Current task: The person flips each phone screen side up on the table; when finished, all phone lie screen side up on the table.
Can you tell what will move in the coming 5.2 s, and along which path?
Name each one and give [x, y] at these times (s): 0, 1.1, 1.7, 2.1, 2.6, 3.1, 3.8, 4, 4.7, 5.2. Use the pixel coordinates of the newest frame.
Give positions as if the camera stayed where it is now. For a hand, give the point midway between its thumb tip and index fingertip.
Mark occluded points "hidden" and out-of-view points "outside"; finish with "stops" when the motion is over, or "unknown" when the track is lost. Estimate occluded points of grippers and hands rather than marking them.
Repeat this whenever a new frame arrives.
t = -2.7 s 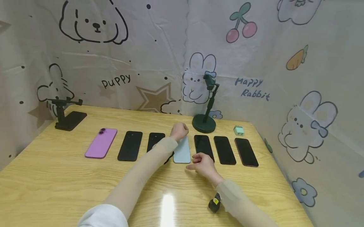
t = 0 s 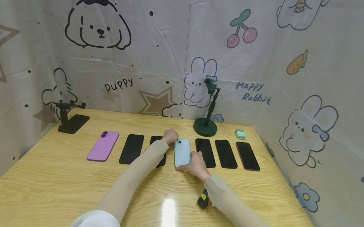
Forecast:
light blue phone: [182, 153] [182, 152] [184, 150] stops
left hand: [175, 136] [176, 139] [182, 133] [184, 131] [186, 131] [186, 131] [186, 128] [185, 129] [182, 133] [179, 135]
right hand: [183, 159] [183, 158] [183, 159] [184, 161] [186, 153] [186, 153] [188, 153] [189, 153] [191, 159] [190, 158]

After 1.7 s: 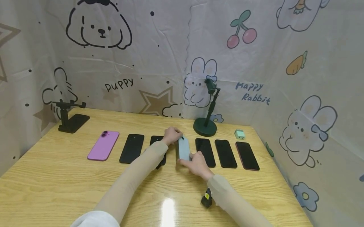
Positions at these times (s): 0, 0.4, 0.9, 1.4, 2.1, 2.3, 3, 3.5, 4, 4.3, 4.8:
right hand: [183, 159] [184, 161] [186, 153] [186, 153] [188, 153] [190, 153] [191, 158] [190, 158] [188, 157] stops

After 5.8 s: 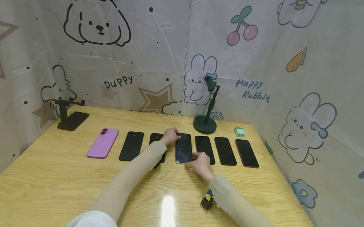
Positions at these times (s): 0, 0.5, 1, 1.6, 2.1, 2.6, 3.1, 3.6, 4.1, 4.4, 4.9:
left hand: [179, 135] [180, 135] [180, 136] [179, 136] [178, 135] [172, 130] [164, 129] [160, 134] [159, 132] stops
right hand: [188, 157] [189, 158] [188, 157] [189, 157] [189, 156] [185, 153] [172, 155] [166, 158] [164, 157] stops

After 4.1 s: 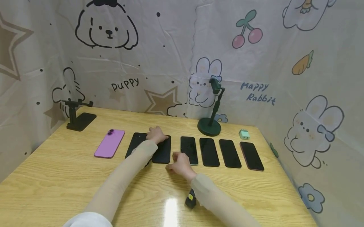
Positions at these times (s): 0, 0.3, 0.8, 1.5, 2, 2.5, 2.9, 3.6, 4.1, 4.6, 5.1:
right hand: [169, 158] [169, 157] [168, 156] [167, 156] [167, 156] [165, 155] [162, 153] [160, 150] [161, 149] [163, 150] [164, 154]

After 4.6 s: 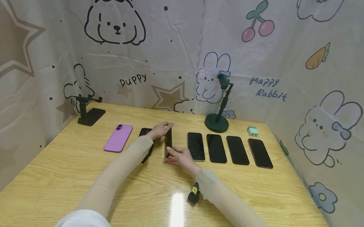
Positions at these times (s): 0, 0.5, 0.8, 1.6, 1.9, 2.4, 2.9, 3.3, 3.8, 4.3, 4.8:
left hand: [172, 123] [174, 126] [169, 127] [166, 129] [166, 129] stops
right hand: [170, 146] [171, 150] [172, 150] [172, 151] [170, 153] [171, 155] [172, 152] stops

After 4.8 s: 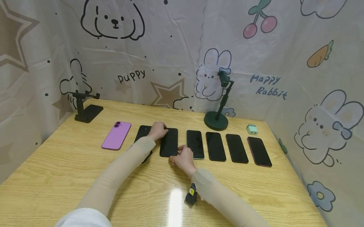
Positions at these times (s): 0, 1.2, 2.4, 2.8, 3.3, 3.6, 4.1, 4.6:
left hand: [167, 128] [165, 127] [147, 124] stops
right hand: [173, 151] [172, 150] [150, 150] [147, 152] [146, 152] [146, 155] [146, 154] [145, 152]

